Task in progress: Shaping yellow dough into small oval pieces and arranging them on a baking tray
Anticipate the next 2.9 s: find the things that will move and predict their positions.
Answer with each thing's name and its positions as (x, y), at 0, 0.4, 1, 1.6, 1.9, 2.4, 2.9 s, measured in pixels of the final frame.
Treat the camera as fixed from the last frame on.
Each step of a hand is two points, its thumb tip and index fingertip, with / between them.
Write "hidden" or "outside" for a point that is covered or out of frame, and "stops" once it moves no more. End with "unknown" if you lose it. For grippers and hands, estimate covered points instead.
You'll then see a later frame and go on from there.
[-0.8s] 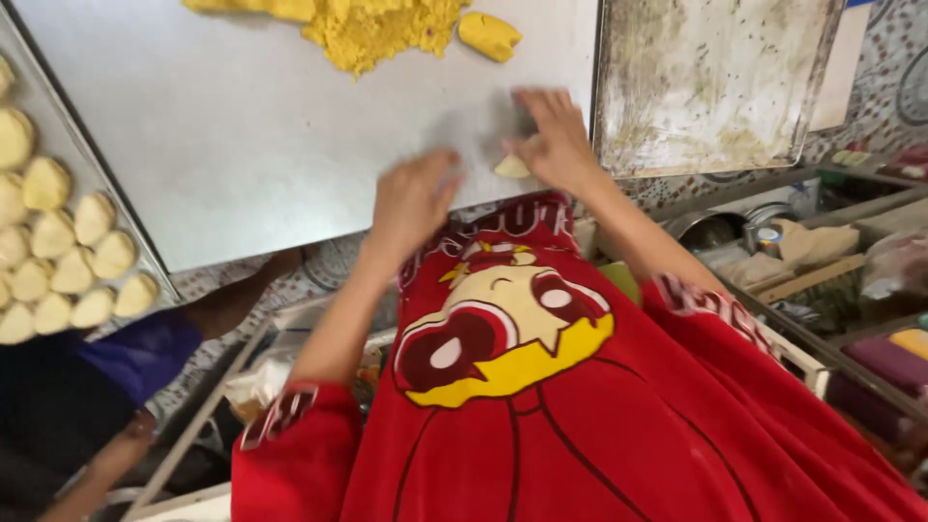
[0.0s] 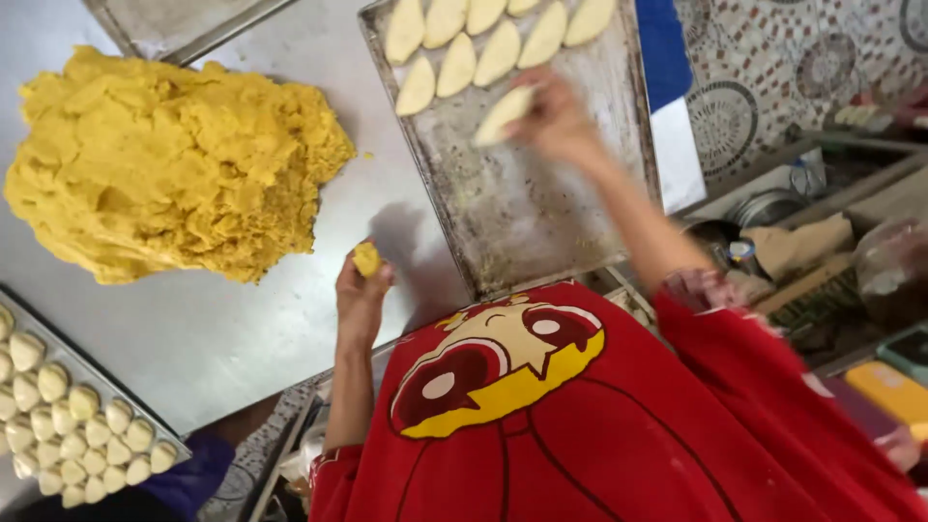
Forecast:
pale oval filled dough piece: (503, 115) (423, 133) (432, 129) stops
small yellow dough lump: (367, 260) (352, 278) (366, 267) (550, 129) (485, 151) (373, 282) (369, 385)
small pale dough piece: hidden hidden hidden hidden (188, 2) (341, 284) (346, 374)
small yellow dough scrap: hidden hidden (373, 272) (382, 208) stops
left hand: (390, 269)/(374, 240) (369, 288)/(342, 273) (364, 286)/(347, 277) outside (191, 25)/(177, 17) (340, 282)/(343, 281) (362, 397)/(356, 369)
right hand: (509, 131)/(512, 90) (429, 141)/(445, 102) (355, 282)/(349, 252) (539, 140)/(542, 128) (440, 167)/(445, 144) (353, 301)/(350, 269) (358, 391)/(336, 366)

